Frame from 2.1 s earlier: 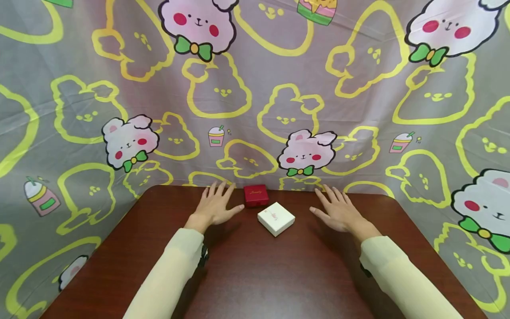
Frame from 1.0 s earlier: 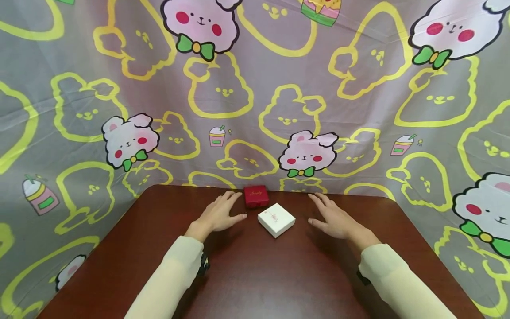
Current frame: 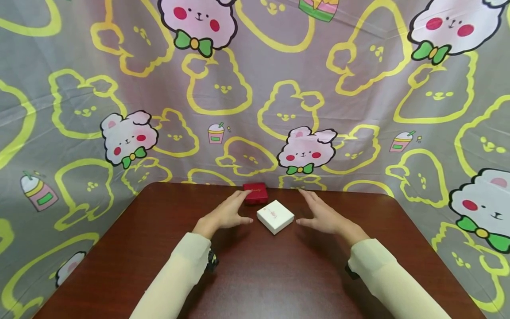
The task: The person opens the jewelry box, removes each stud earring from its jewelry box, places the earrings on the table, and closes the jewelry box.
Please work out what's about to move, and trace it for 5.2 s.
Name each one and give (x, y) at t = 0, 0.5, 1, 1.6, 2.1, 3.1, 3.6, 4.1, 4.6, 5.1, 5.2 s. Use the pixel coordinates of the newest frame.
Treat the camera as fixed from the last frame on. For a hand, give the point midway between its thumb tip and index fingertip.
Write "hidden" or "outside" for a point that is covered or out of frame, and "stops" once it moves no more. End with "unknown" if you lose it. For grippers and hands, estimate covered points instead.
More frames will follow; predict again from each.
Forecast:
left hand: (252, 205) (259, 207) (263, 208) (267, 213) (269, 218) (272, 224) (270, 224) (271, 224) (273, 225) stops
right hand: (298, 205) (291, 208) (285, 211) (282, 215) (280, 219) (283, 222) (282, 221) (283, 220) (283, 220) (283, 224) (283, 225)

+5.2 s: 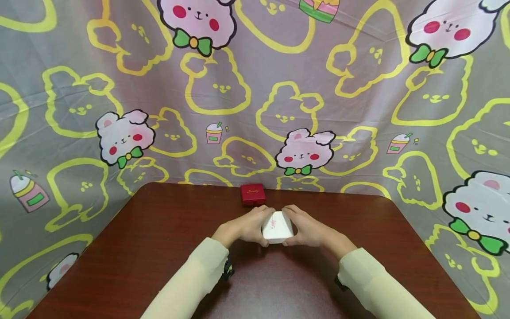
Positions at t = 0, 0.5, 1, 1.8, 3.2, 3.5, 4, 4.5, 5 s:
white jewelry box lid: (277, 225) (279, 228) (282, 233) (282, 237) stops
white jewelry box base with black insert: (277, 229) (279, 233) (282, 237) (282, 242) (279, 244) stops
left hand: (273, 229) (274, 232) (276, 237) (276, 243) (275, 242) (275, 242) (274, 240) stops
right hand: (281, 227) (282, 231) (285, 237) (286, 242) (277, 242) stops

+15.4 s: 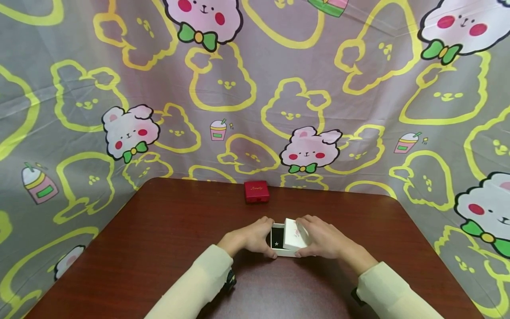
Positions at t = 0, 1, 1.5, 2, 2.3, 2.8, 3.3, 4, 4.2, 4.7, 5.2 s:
white jewelry box lid: (296, 234) (297, 233) (299, 233) (300, 233) (301, 232) (303, 231) (303, 230) (304, 229) (305, 229) (307, 228) (309, 224)
right hand: (295, 238) (297, 238) (299, 238) (301, 237) (302, 237) (304, 236) (304, 235) (306, 234) (307, 234) (308, 233) (310, 229)

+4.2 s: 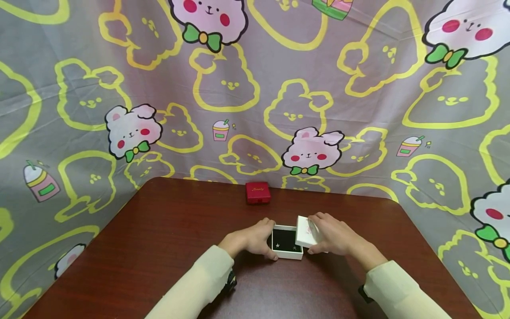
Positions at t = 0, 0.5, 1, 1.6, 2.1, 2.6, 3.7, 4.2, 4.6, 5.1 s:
white jewelry box lid: (307, 231) (308, 230) (311, 227) (313, 224) (314, 222) (315, 222) (321, 218) (322, 218) (323, 219) (326, 220)
right hand: (308, 236) (309, 235) (312, 232) (313, 228) (315, 225) (316, 225) (322, 222) (323, 221) stops

